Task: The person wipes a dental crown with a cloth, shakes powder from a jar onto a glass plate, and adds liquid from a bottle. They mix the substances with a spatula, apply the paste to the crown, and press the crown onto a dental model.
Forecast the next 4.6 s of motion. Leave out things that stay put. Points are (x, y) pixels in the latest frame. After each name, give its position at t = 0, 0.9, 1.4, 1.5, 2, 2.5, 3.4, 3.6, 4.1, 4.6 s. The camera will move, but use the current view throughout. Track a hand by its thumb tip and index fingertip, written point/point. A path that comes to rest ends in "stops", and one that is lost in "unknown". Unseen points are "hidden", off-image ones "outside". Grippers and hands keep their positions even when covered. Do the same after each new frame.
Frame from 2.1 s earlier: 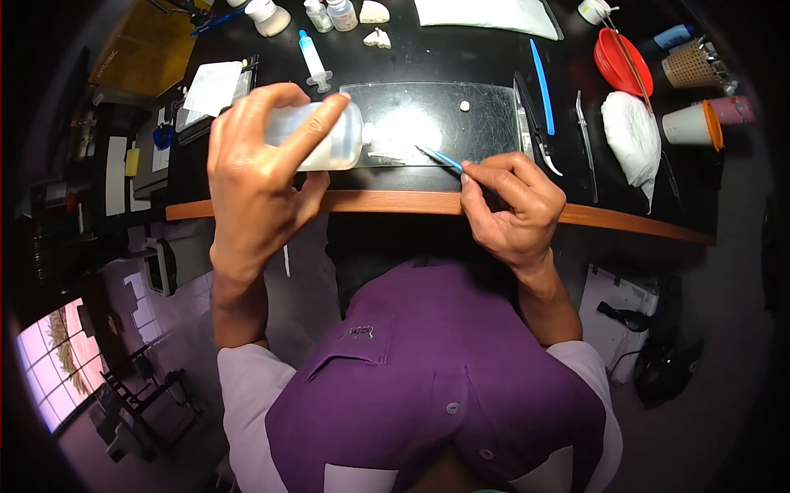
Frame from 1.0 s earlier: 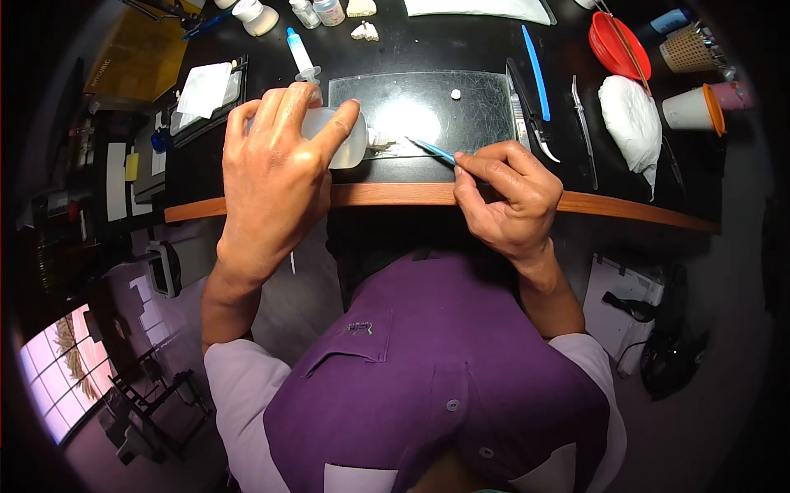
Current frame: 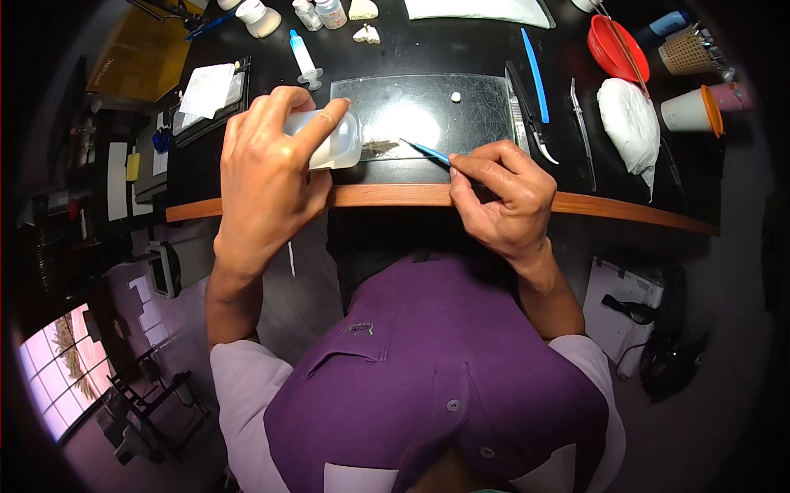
translucent plastic dropper bottle: (323, 138) (237, 38) (250, 36) (251, 38) (253, 36) (260, 60) stops
left hand: (307, 167)/(344, 102) (252, 29)/(202, 20) (267, 27)/(215, 22) (269, 28)/(216, 21) (270, 28)/(219, 23) (269, 86)/(235, 67) (346, 163)/(341, 158) stops
right hand: (458, 173)/(454, 160) (458, 175)/(454, 165) (455, 180)/(450, 169) (452, 180)/(446, 170) stops

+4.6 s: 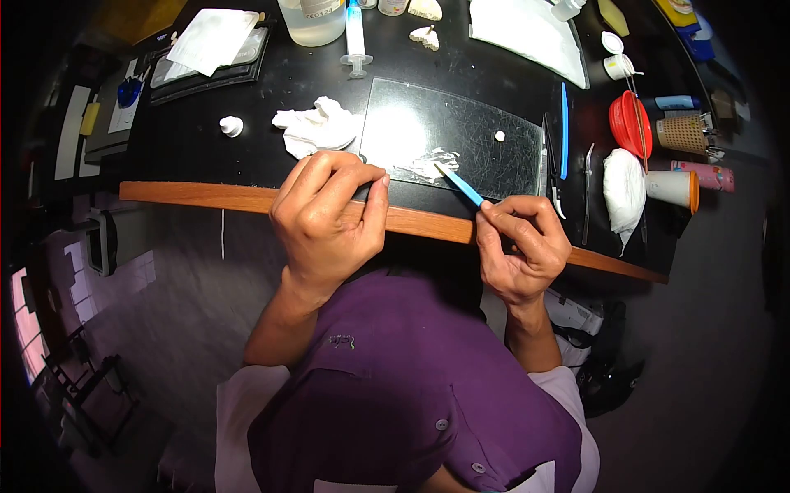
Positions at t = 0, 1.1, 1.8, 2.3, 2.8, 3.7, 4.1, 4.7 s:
translucent plastic dropper bottle: (314, 17) outside (350, 111) (354, 109) (354, 110) outside outside outside
blue plastic mixing spatula: (474, 196) (495, 197) (501, 199) (503, 200) (503, 200) (487, 199) (482, 202) (474, 201)
left hand: (378, 181)/(379, 175) outside (380, 134)/(448, 116) (376, 130)/(447, 122) (383, 136)/(446, 124) outside outside (210, 1)/outside
right hand: (479, 214)/(481, 208) (500, 210)/(507, 206) (503, 215)/(511, 208) (503, 215)/(513, 210) (504, 216)/(513, 211) (497, 216)/(502, 208) (491, 218)/(495, 208) (478, 220)/(479, 209)

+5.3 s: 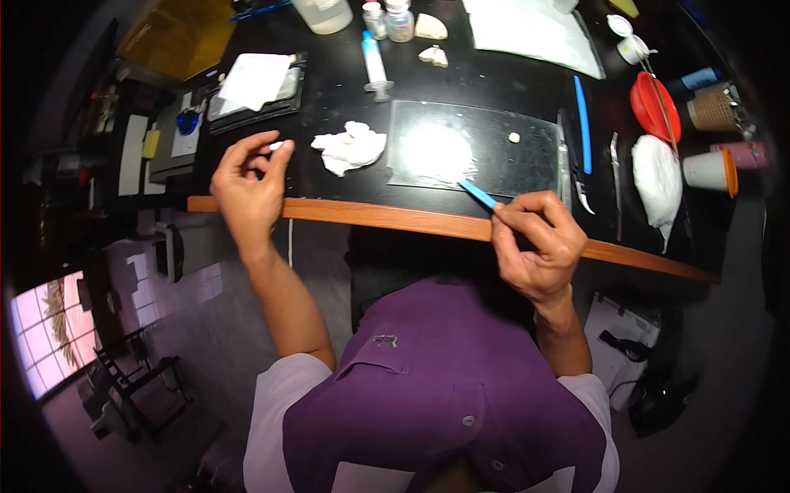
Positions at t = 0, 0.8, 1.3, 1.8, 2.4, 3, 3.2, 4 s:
small white bottle cap: (276, 147) outside outside hidden hidden hidden hidden hidden
left hand: (287, 145)/(274, 134) outside outside outside outside stops

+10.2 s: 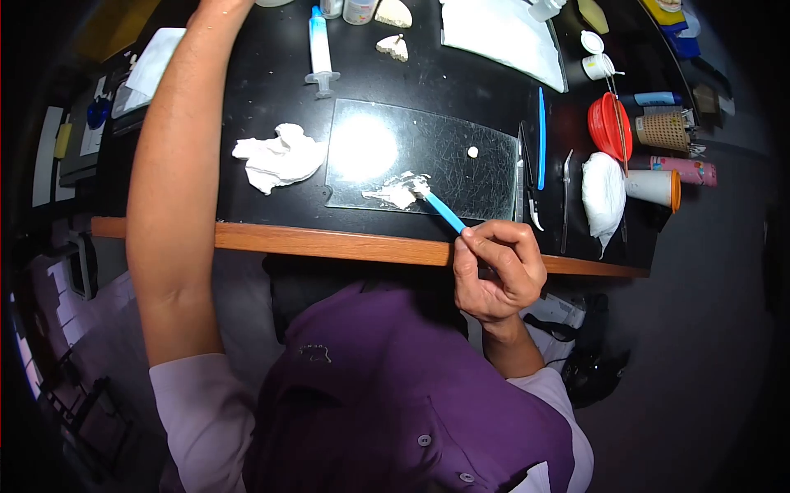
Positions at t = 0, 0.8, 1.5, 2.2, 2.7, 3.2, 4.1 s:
translucent plastic dropper bottle: (274, 2) (274, 2) (274, 2) outside (327, 168) (334, 195) (340, 192)
blue plastic mixing spatula: (457, 224) (467, 224) (473, 230) (468, 229) (494, 231) stops
small white bottle cap: hidden outside hidden hidden (287, 176) hidden hidden
right hand: (460, 234)/(465, 232) (473, 237)/(482, 232) (479, 242)/(486, 239) (474, 241)/(481, 238) (493, 245)/(504, 239) stops

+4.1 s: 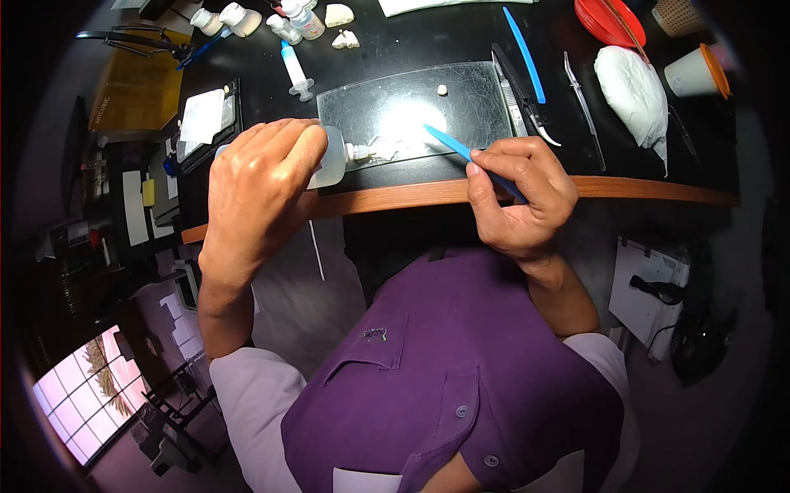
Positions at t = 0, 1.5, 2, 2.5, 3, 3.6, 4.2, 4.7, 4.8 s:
translucent plastic dropper bottle: (311, 158) (239, 30) stops
blue plastic mixing spatula: (465, 152) (464, 154) (462, 152) (460, 151) (432, 169) stops
small white bottle cap: hidden (162, 48) outside (187, 5) (191, 2) (191, 8) hidden hidden hidden
left hand: (296, 179)/(302, 154) (149, 46)/(166, 40) outside outside/(186, 5) outside/(183, 12) (197, 0)/(189, 9) (190, 5)/(195, 3) (191, 11)/(188, 8) (191, 9)/(184, 11)
right hand: (476, 168)/(477, 156) (474, 168)/(476, 156) (473, 166)/(476, 156) (472, 165)/(474, 156) (452, 180)/(447, 174) (451, 178)/(449, 173) (450, 176)/(447, 172) stops

